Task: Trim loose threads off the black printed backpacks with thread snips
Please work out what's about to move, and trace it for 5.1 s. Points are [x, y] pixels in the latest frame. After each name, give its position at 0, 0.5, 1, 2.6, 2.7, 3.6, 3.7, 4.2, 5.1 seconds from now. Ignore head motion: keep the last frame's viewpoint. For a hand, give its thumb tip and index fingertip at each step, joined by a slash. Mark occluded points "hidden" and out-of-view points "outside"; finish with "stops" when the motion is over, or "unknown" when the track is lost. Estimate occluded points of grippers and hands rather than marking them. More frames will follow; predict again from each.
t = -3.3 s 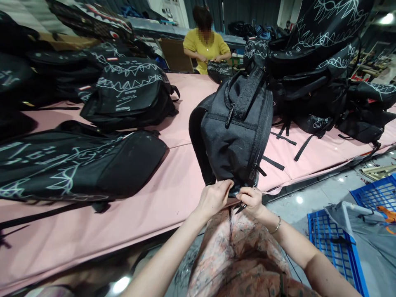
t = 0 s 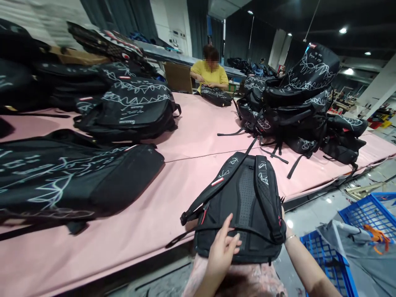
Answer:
black backpack with white print: [243, 206] [243, 208] [245, 209] [238, 215] [238, 214] [225, 213] [227, 215] [239, 219] [248, 215]
thread snips with red ribbon: hidden hidden [289, 203] [255, 197] [252, 195] [229, 192] [231, 190] [226, 196] [240, 191]
left hand: [237, 233]/[231, 217] [172, 278]/[169, 279] unknown

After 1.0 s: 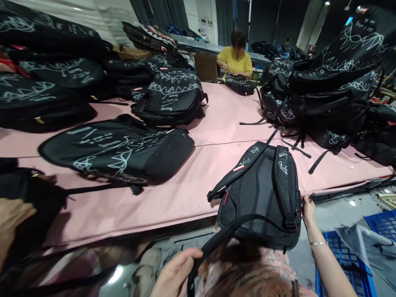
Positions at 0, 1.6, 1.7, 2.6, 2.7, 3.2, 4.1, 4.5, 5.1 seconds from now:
black backpack with white print: [262, 196] [257, 201] [257, 200] [248, 197] [249, 199] [261, 205] [269, 203] [269, 203] [273, 204]
thread snips with red ribbon: [309, 198] [275, 187] [271, 184] [252, 178] [254, 176] [249, 181] [262, 179] [258, 180] [254, 164]
right hand: [305, 193]/[302, 197] [268, 186]/[269, 185] [265, 185]/[266, 185] [236, 179]/[245, 180] [237, 181]/[246, 182] [232, 190]/[242, 187] [264, 182]/[261, 177] [264, 184]/[261, 181] [258, 169]/[257, 168]

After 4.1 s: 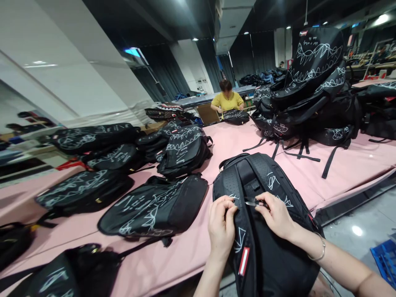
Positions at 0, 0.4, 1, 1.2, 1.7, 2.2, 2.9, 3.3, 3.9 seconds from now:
thread snips with red ribbon: [257, 204] [252, 206] [244, 193] [238, 192] [242, 193] [240, 189] [253, 195] [247, 204] [279, 193]
left hand: [232, 208]/[234, 211] [235, 207]/[237, 210] [232, 212]/[234, 216] [233, 213]/[235, 216] [234, 212]/[237, 216] [239, 214]/[241, 217] [217, 237]/[215, 232] [247, 247]/[235, 221] [200, 244]/[212, 224]
right hand: [258, 206]/[256, 202] [258, 209]/[256, 206] [247, 196]/[247, 195] [243, 193]/[242, 192] [247, 194]/[246, 191] [245, 190]/[244, 191] [244, 198]/[254, 201] [244, 205]/[245, 206] [277, 198]/[274, 181]

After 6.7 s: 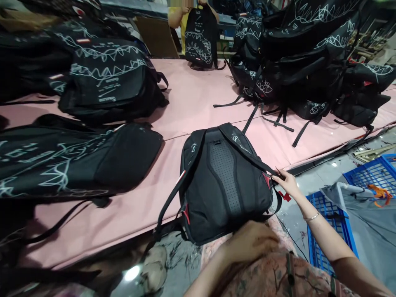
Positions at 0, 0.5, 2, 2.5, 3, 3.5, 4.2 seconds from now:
black backpack with white print: [225, 181] [226, 184] [216, 194] [216, 192] [216, 193] [219, 187] [223, 182]
thread snips with red ribbon: [279, 175] [288, 187] [257, 225] [257, 225] [249, 235] [251, 215] [260, 213]
left hand: [272, 233]/[276, 233] [255, 235]/[262, 230] [252, 234]/[248, 232] [236, 240]/[238, 248] [163, 248]/[167, 255] [202, 239]/[202, 227] [211, 228]/[212, 223]
right hand: [273, 177]/[273, 172] [282, 185]/[281, 184] [253, 224]/[248, 221] [256, 224]/[248, 221] [251, 233]/[240, 231] [247, 216]/[245, 216] [257, 212]/[251, 210]

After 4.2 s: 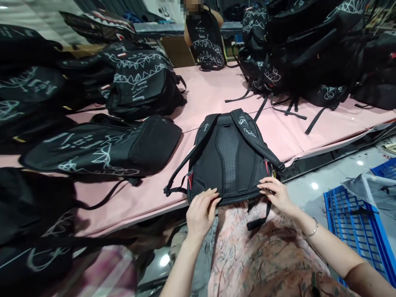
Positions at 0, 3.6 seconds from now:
black backpack with white print: [229, 158] [239, 156]
thread snips with red ribbon: [267, 191] [295, 175]
left hand: [218, 200]/[219, 196] [162, 210]/[194, 190]
right hand: [264, 190]/[258, 186] [292, 164]/[292, 169]

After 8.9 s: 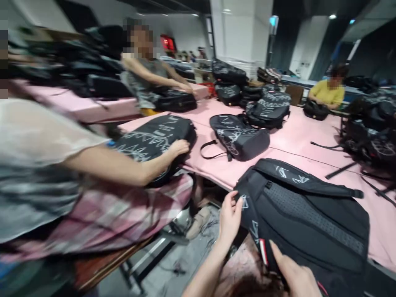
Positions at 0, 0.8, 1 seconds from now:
black backpack with white print: [303, 219] [304, 227] [306, 227]
left hand: [243, 199]/[240, 193] [230, 196]/[235, 189] [231, 197]/[237, 189]

